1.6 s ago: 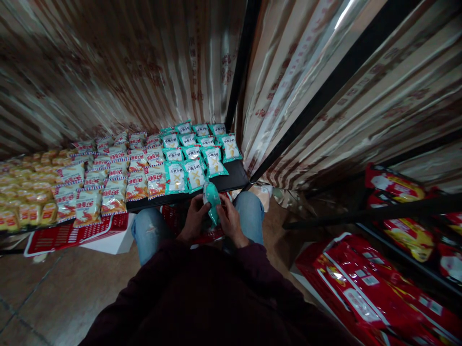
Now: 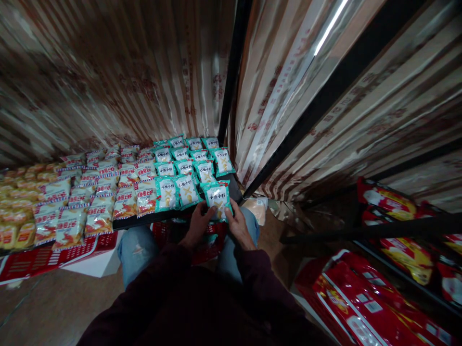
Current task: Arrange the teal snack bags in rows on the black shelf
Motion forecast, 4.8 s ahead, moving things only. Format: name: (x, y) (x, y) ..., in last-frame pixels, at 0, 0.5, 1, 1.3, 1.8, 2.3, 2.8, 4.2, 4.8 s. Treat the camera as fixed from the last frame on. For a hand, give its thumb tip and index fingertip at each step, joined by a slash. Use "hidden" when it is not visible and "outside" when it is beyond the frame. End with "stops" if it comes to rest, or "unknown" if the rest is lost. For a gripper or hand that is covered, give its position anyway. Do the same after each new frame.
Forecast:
teal snack bag: (217, 200) (216, 193) (212, 187) (211, 187) (209, 185) stops
left hand: (216, 207)/(213, 203) (216, 199)/(210, 195) (210, 194)/(204, 188) (210, 197)/(202, 188) (209, 205)/(208, 189) (208, 207)/(210, 192) (208, 206)/(212, 192) (196, 202)/(194, 188) (194, 199)/(193, 185)
right hand: (226, 208)/(225, 198) (226, 200)/(226, 190) (217, 194)/(220, 185) (216, 193)/(219, 184) (215, 191)/(217, 185) (217, 190)/(219, 183) (213, 181)/(215, 174) stops

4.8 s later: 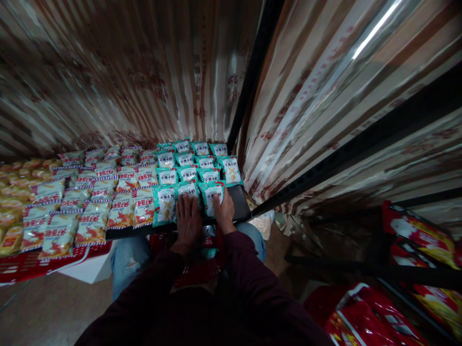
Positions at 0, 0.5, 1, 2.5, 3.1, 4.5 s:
left hand: (196, 213)/(197, 198) (196, 211)/(195, 197) (195, 211)/(195, 197) (209, 220)/(212, 205) stops

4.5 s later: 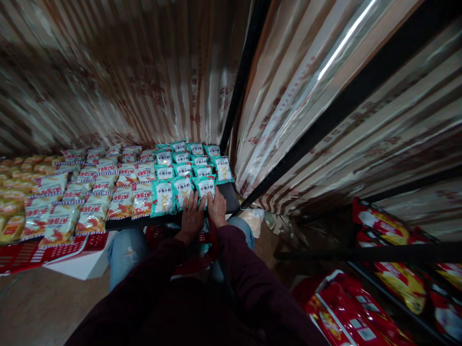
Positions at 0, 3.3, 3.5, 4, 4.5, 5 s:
teal snack bag: hidden (177, 233) (177, 233) (180, 237) (182, 242) (187, 241)
left hand: (203, 211)/(205, 197) (180, 235)/(177, 235) (182, 236)/(178, 235) unknown
right hand: (210, 194)/(215, 186) (178, 236)/(177, 231) (182, 239)/(182, 228) (183, 241)/(188, 231) (186, 245)/(187, 236) (191, 240)/(189, 241)

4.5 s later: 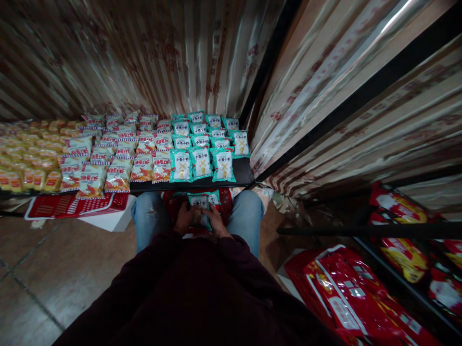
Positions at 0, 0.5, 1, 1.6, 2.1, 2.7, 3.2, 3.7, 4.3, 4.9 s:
teal snack bag: (199, 207) (204, 205) (205, 203) (208, 205) (204, 202) (204, 205) (203, 207) (199, 205) (197, 204) (200, 200)
left hand: (197, 204)/(193, 204) (193, 200)/(196, 203) (192, 199)/(191, 193) (199, 202)/(201, 197) (209, 206)/(204, 200) (206, 207)/(204, 199) (205, 208)/(204, 200) (201, 207)/(199, 200) (195, 205)/(194, 197) (196, 205)/(193, 195)
right hand: (203, 209)/(202, 203) (208, 205)/(205, 207) (212, 202)/(209, 208) (212, 202)/(211, 203) (212, 205)/(209, 200) (211, 203)/(215, 196) (216, 202)/(214, 196) (211, 201)/(210, 202) (208, 201)/(205, 197) (207, 202)/(205, 195)

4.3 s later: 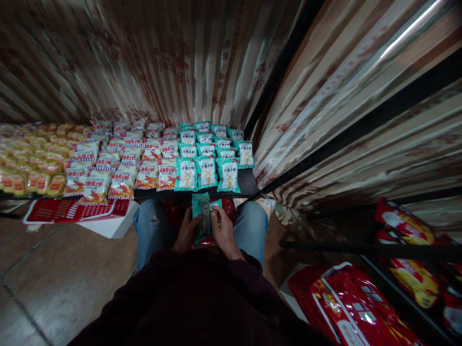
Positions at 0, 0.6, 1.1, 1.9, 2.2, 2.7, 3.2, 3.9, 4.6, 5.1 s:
teal snack bag: (203, 215) (207, 212) (200, 201) (186, 181) (187, 182) (187, 179) (189, 178) (189, 173) (188, 166) (187, 162)
teal snack bag: (186, 175) (186, 175) (186, 175) (186, 175) (186, 175) (186, 175) (190, 167) (190, 161) (190, 157) (190, 153)
left hand: (201, 216)/(199, 207) (202, 216)/(198, 205) (195, 210)/(194, 199) (184, 189)/(178, 179) (184, 189)/(180, 179) (176, 179)/(176, 172) (180, 161)/(181, 156) (180, 155)/(182, 150) (181, 147)/(183, 144) (182, 145)/(183, 144)
right hand: (214, 213)/(211, 208) (214, 214)/(211, 206) (202, 206)/(204, 193) (188, 186)/(196, 175) (190, 186)/(198, 173) (191, 187)/(198, 175) (191, 184)/(199, 173) (193, 176)/(200, 166) (184, 176)/(182, 163) (179, 171)/(185, 157)

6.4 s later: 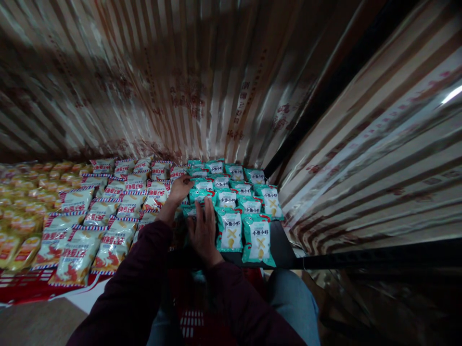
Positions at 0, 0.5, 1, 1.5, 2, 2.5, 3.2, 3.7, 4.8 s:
left hand: (193, 182)/(194, 179) (191, 181)/(192, 178) (184, 199)/(186, 189) (192, 220)/(185, 202) unknown
right hand: (191, 218)/(196, 202) (191, 214)/(194, 200) (195, 213)/(200, 199) (198, 217)/(207, 201) (195, 215)/(204, 200) (197, 214)/(209, 198) (196, 207)/(208, 192) (201, 209)/(209, 194) (200, 224)/(205, 204)

